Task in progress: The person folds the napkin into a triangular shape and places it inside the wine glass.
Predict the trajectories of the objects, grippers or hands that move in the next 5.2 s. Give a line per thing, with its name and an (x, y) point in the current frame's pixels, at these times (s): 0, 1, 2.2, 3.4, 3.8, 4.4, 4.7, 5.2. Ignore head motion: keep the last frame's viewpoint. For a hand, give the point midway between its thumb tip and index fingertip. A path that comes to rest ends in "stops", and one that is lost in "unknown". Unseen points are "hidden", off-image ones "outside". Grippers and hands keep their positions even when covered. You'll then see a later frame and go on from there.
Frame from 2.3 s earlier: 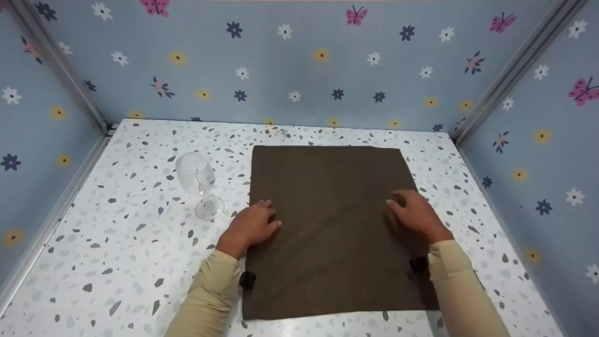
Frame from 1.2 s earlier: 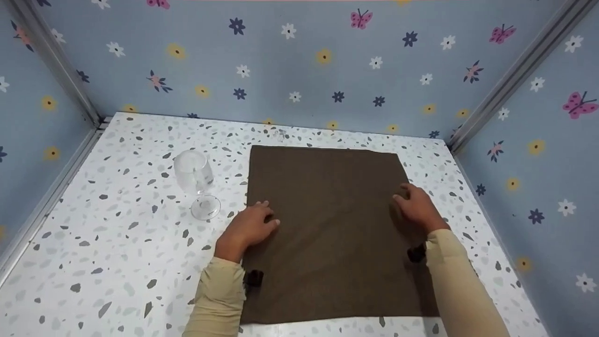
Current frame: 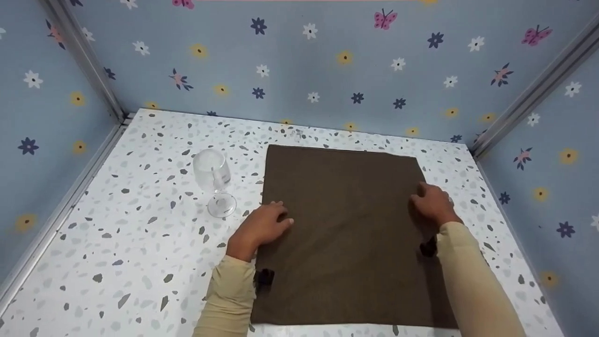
right hand: (409, 184) (409, 181) (407, 175) (399, 182) (398, 181) (397, 183) (397, 183) (391, 187)

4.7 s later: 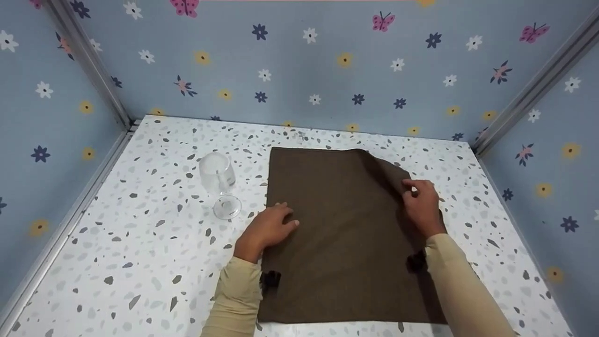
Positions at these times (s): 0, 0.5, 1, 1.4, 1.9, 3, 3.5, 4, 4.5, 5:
right hand: (399, 181) (394, 186) (389, 190) (389, 192) (392, 190) (388, 195) (386, 199) (383, 200) (378, 204) (374, 204)

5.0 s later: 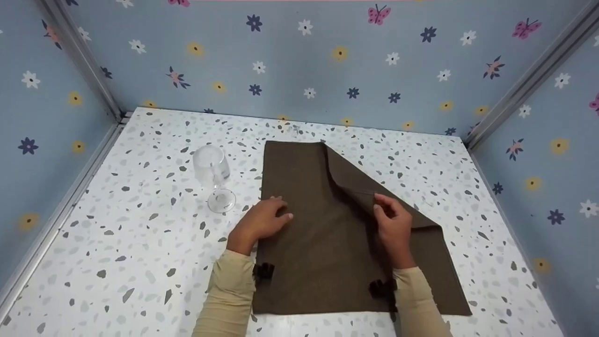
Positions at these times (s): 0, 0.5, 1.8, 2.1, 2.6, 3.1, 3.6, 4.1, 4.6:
right hand: (368, 197) (367, 197) (350, 202) (343, 204) (335, 208) (327, 213) (319, 220) (311, 227) (307, 232)

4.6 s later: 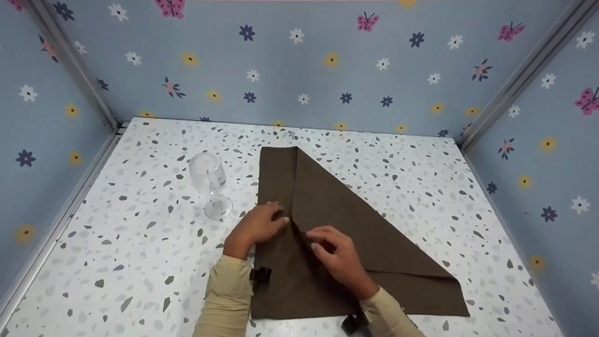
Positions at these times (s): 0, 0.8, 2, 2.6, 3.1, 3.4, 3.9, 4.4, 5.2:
left hand: (279, 209) (278, 210) (269, 227) stops
right hand: (303, 236) (296, 243) (291, 249) (287, 253) (283, 258) (279, 262) (275, 267) (271, 274) (268, 279)

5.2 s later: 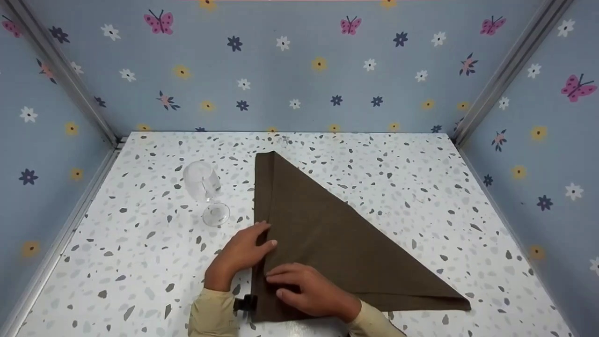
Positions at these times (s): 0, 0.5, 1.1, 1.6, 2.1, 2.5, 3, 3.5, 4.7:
dark brown cloth napkin: (328, 248) (329, 250) (328, 250) (328, 251) (327, 252) (326, 252) (325, 253) (324, 253) (322, 259)
right hand: (265, 281) (263, 288) (261, 299) (257, 297) (255, 293) (256, 292) (252, 300) (250, 304) (246, 320)

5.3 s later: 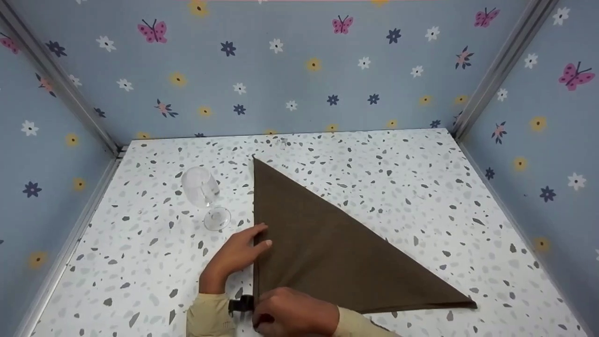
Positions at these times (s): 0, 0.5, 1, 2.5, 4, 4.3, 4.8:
dark brown cloth napkin: (322, 260) (323, 260) (323, 260) (323, 260) (330, 243) (331, 238) (332, 235)
right hand: (250, 322) (262, 303) (285, 279) (330, 247) (348, 237) (352, 233) (356, 229)

